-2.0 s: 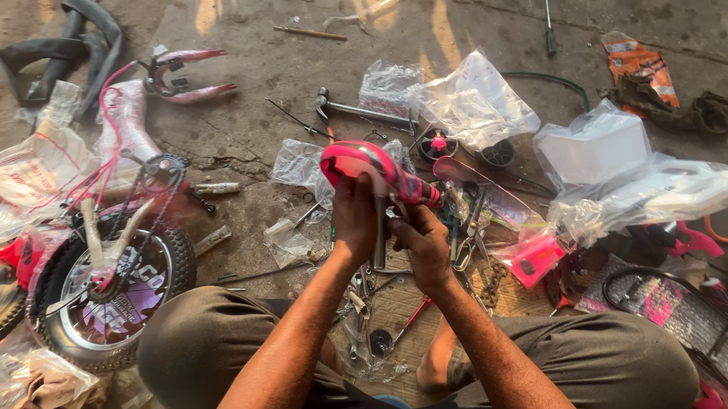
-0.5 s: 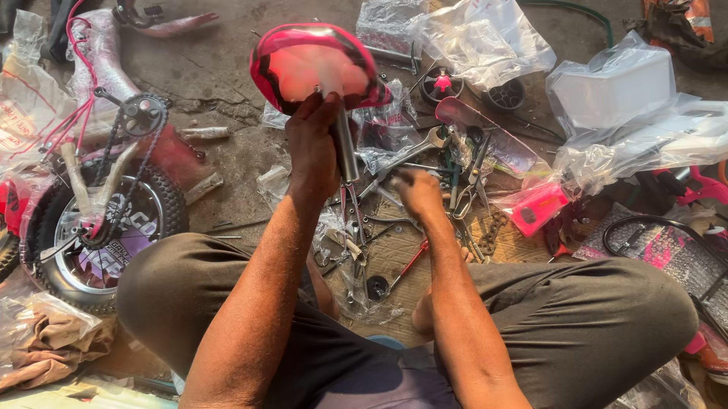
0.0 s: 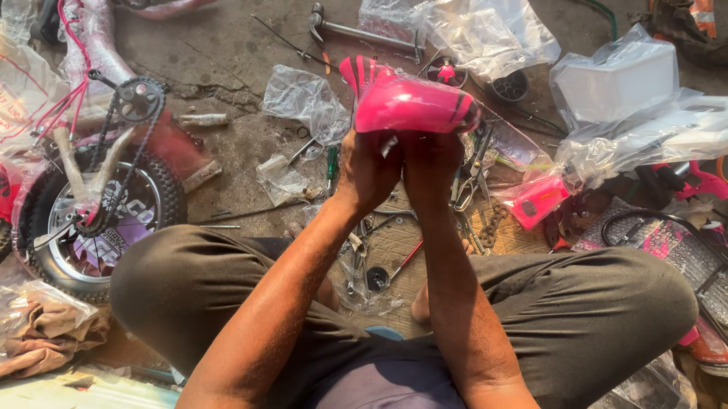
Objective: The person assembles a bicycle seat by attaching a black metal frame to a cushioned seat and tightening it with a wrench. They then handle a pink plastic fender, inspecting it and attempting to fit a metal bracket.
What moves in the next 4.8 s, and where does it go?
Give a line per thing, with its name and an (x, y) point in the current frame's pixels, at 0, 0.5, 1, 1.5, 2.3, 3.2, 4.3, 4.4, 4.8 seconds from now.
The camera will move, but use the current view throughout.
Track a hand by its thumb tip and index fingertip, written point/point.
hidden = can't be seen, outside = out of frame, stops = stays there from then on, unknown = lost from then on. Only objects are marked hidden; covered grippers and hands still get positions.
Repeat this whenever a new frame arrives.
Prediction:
pink bicycle saddle with metal post: (409, 105) (417, 93) (410, 101) (395, 93) (353, 56) (332, 78) (358, 61) (362, 65) (364, 61)
left hand: (402, 135)/(395, 118) (398, 139)/(403, 114) (403, 133)/(406, 130) (396, 131)/(398, 130) (334, 86)/(347, 105) (340, 97)/(350, 105) (356, 84)/(375, 96) (359, 87)/(379, 98) (381, 90)/(384, 97)
right hand: (398, 126)/(403, 116) (420, 116)/(423, 111) (429, 112)/(438, 98) (408, 110)/(417, 96) (381, 75)/(377, 66) (373, 194)/(381, 206) (377, 288)/(356, 268) (372, 277)/(358, 267) (371, 235)/(362, 237)

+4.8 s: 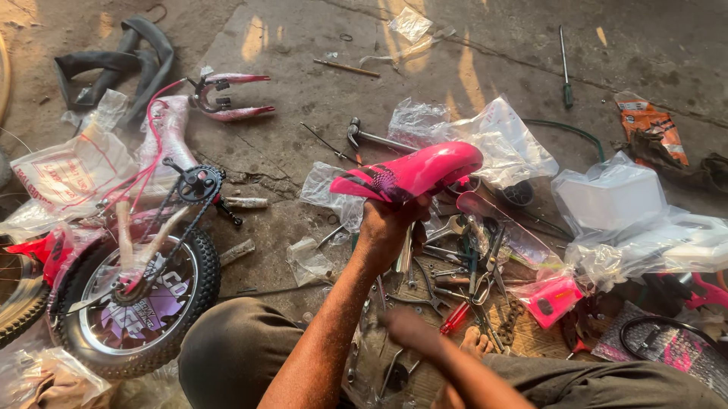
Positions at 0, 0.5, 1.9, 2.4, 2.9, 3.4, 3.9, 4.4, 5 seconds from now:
pink bicycle saddle with metal post: (409, 174) (434, 188) (423, 191) (431, 203) (437, 193) (435, 188) (430, 187) (431, 185) (425, 187)
small steel wrench: hidden hidden (470, 227) (441, 238) (463, 224) (483, 216) (449, 222) (454, 222) (457, 226)
left hand: (424, 199)/(424, 203) (428, 200)/(438, 223) (418, 206)/(425, 223) (426, 211)/(430, 226) (426, 207)/(434, 233) (424, 202)/(431, 223) (419, 209)/(427, 229) (418, 195)/(428, 214) (414, 202)/(424, 225)
right hand: (388, 323)/(379, 324) (482, 225)/(469, 212) (465, 237)/(455, 249) (444, 246)/(433, 254) (460, 230)/(453, 241) (468, 227)/(458, 240) (456, 233)/(452, 244) stops

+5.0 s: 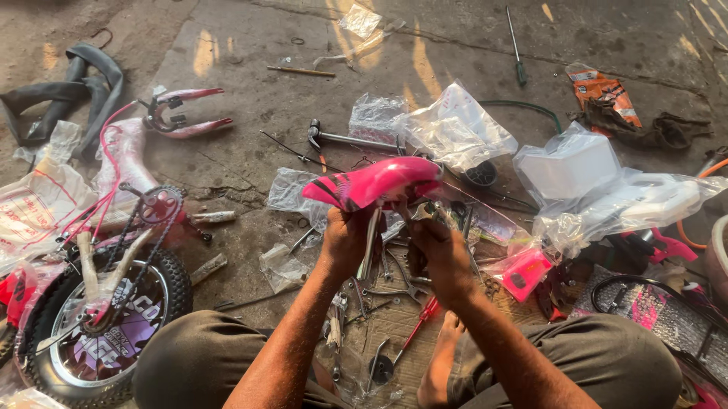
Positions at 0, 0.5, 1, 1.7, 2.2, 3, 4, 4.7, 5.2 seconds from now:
pink bicycle saddle with metal post: (375, 184) (382, 195) (376, 197) (382, 191) (388, 191) (396, 189) (390, 193) (400, 193) (393, 188)
small steel wrench: (411, 218) (402, 225) (394, 232) (427, 213) (394, 220) hidden hidden hidden hidden
left hand: (367, 200)/(380, 221) (381, 203)/(384, 228) (375, 220)/(378, 226) (384, 221)/(385, 202) (383, 223)/(389, 196) (382, 212)/(396, 230) (385, 216)/(391, 230) (390, 211)/(398, 213) (389, 218)/(393, 212)
right hand: (414, 222)/(410, 238) (423, 220)/(428, 218) (401, 236)/(393, 251) (422, 230)/(415, 226) (408, 233)/(400, 241) (432, 218)/(424, 210) (438, 223)/(428, 225) (437, 217)/(432, 218) (414, 223)/(412, 233)

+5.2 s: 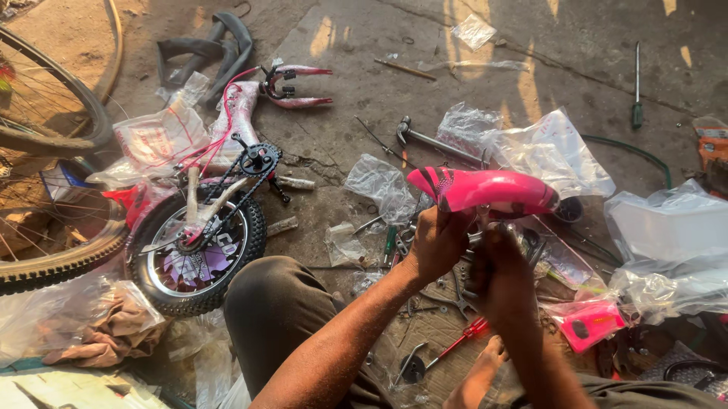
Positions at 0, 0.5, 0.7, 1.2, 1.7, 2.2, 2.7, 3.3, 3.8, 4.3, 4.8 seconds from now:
pink bicycle saddle with metal post: (485, 190) (475, 190) (476, 200) (463, 198) (475, 197) (474, 197) (473, 195) (463, 189) (472, 196) (460, 192) (448, 201)
small steel wrench: hidden (492, 224) (504, 225) (473, 233) (495, 222) hidden hidden (501, 229) (497, 229) (493, 229) (490, 229)
left hand: (473, 218)/(477, 214) (458, 202)/(465, 224) (464, 209)/(464, 239) (457, 226)/(463, 221) (461, 209)/(466, 232) (462, 207)/(464, 234) (459, 204)/(465, 228) (448, 201)/(458, 217) (464, 209)/(462, 236) (450, 205)/(449, 232) (450, 217)/(450, 229)
right hand: (494, 231)/(489, 240) (507, 236)/(503, 234) (525, 235)/(518, 227) (484, 242)/(482, 245) (499, 234)/(493, 234) (518, 229)/(509, 221) (499, 235)/(490, 232) (487, 234)/(477, 246) (513, 229)/(512, 229) (500, 231)/(491, 225) (486, 238)/(479, 240)

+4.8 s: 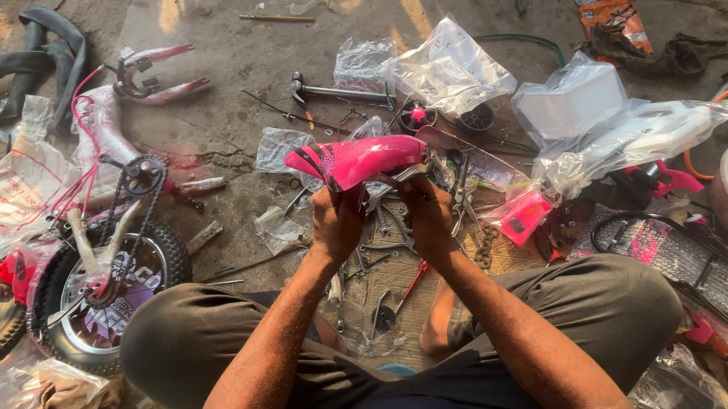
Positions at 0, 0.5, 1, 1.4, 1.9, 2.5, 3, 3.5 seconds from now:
pink bicycle saddle with metal post: (356, 160) (354, 167) (359, 173) (337, 149) (367, 193) (418, 256) stops
small steel wrench: (407, 174) (379, 197) (378, 203) (397, 151) (441, 165) hidden hidden hidden
left hand: (359, 178)/(365, 190) (358, 195)/(365, 182) (365, 195)/(368, 193) (349, 166)/(349, 178) (361, 203)/(347, 192) (361, 183)/(358, 172) (322, 164)/(314, 159) (315, 157)/(288, 150)
right hand: (407, 185)/(401, 188) (390, 204)/(384, 209) (388, 215)/(375, 214) (413, 171)/(410, 188) (419, 178)/(420, 175) (385, 207)/(384, 204) (342, 246)/(350, 237) (352, 212)/(350, 211)

